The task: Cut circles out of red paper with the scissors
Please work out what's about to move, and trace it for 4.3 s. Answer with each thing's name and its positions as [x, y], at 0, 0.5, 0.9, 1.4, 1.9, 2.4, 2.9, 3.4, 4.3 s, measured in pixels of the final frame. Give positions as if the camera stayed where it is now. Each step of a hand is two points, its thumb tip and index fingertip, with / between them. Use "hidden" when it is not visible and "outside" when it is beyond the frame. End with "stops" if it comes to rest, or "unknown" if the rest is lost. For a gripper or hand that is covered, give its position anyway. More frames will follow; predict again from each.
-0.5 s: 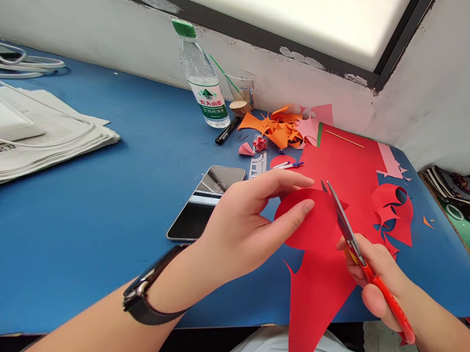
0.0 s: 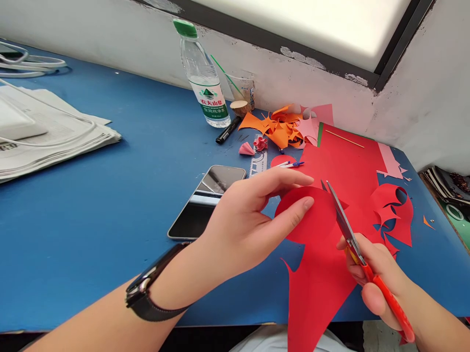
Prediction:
red paper circle: [307, 216] [306, 216] [305, 213] [304, 213] [303, 212] [302, 210] stops
left hand: [302, 199]/[312, 189] [301, 198]/[312, 187] [302, 198]/[313, 186] [302, 196]/[310, 184] [302, 196]/[308, 185] [303, 194]/[307, 184] [303, 195]/[307, 184] [301, 193]/[307, 181] [300, 192]/[305, 180]

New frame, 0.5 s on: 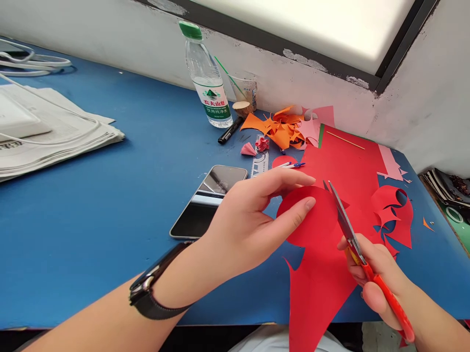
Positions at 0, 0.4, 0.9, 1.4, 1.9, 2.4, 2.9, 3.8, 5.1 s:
red paper circle: [308, 216] [307, 213] [307, 212] [306, 211] [305, 210] [305, 209] [305, 208] [304, 207] [301, 203]
left hand: [303, 198]/[315, 188] [305, 198]/[315, 187] [305, 196]/[313, 184] [305, 196]/[311, 185] [306, 194]/[310, 184] [306, 195]/[310, 184] [303, 193]/[309, 181] [303, 192]/[308, 180] [300, 187]/[304, 178]
right hand: [343, 280]/[345, 272] [347, 264]/[351, 272] [345, 280]/[355, 275] [343, 283]/[354, 277] [345, 278]/[350, 274] [346, 271]/[343, 266] unknown

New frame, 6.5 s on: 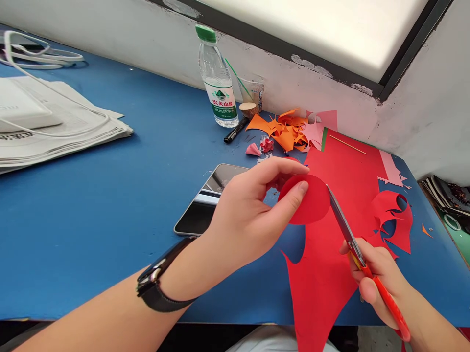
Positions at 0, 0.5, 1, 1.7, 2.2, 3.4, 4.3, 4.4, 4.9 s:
red-handled scissors: [359, 257] [358, 257] [361, 254] [363, 256] [360, 257] [359, 262] [355, 264] [354, 264] [350, 259]
red paper circle: [305, 199] [305, 200] [300, 190] [284, 155] [290, 171] [290, 175] [287, 171] [288, 171] [291, 172]
red paper sheet with round cutout: [325, 266] [316, 268] [305, 276] stops
left hand: [303, 185]/[308, 177] [301, 186]/[308, 179] [298, 177]/[297, 164] [277, 152]/[275, 151] [289, 163]/[284, 162] [297, 184]/[285, 177] [283, 176]/[279, 168] [284, 176]/[280, 168] [292, 181]/[289, 172]
right hand: [346, 276]/[352, 280] [352, 280]/[344, 278] [359, 279]/[337, 259] [356, 276]/[341, 254] [352, 276]/[340, 256] [341, 276]/[339, 263] [334, 279]/[339, 268] [334, 279]/[338, 267] [332, 275]/[335, 263]

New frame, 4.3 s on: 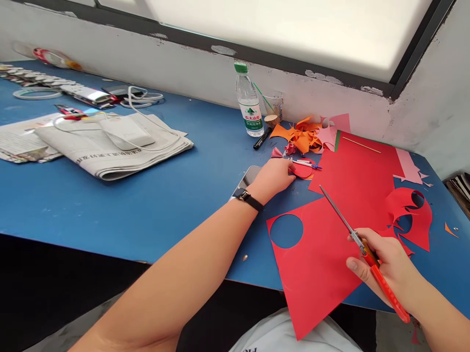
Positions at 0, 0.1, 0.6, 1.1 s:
red-handled scissors: [363, 248] [362, 248] [359, 245] [356, 238]
left hand: [300, 174]/[297, 167] [301, 174]/[298, 168] [308, 178]/[305, 171] [319, 231]/[323, 205]
right hand: [344, 259]/[348, 252] [343, 259]/[348, 251] [342, 258]/[346, 249] [340, 240]/[342, 234]

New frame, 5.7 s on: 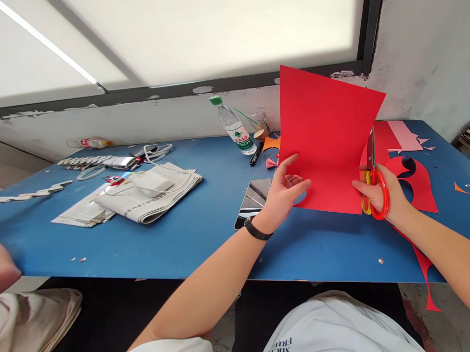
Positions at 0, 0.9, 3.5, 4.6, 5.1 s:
red-handled scissors: [372, 174] [385, 159] [366, 186] stops
red paper sheet with round cutout: [325, 142] [337, 162] [294, 159] [269, 177] [295, 166]
right hand: [347, 179]/[360, 171] [364, 170]/[371, 154] [346, 199]/[350, 189] [350, 187]/[345, 194] [358, 180]/[349, 189]

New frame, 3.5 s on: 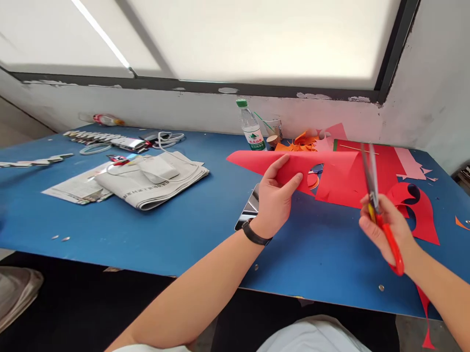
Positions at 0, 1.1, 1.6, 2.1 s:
red paper sheet with round cutout: [308, 170] [283, 184] [310, 178] [328, 180]
left hand: [301, 174]/[288, 155] [317, 227]/[312, 184] [320, 220]/[323, 186] [322, 221]/[329, 189]
right hand: [357, 217]/[359, 207] [362, 206]/[355, 212] [371, 201]/[358, 207] [362, 207]/[351, 207]

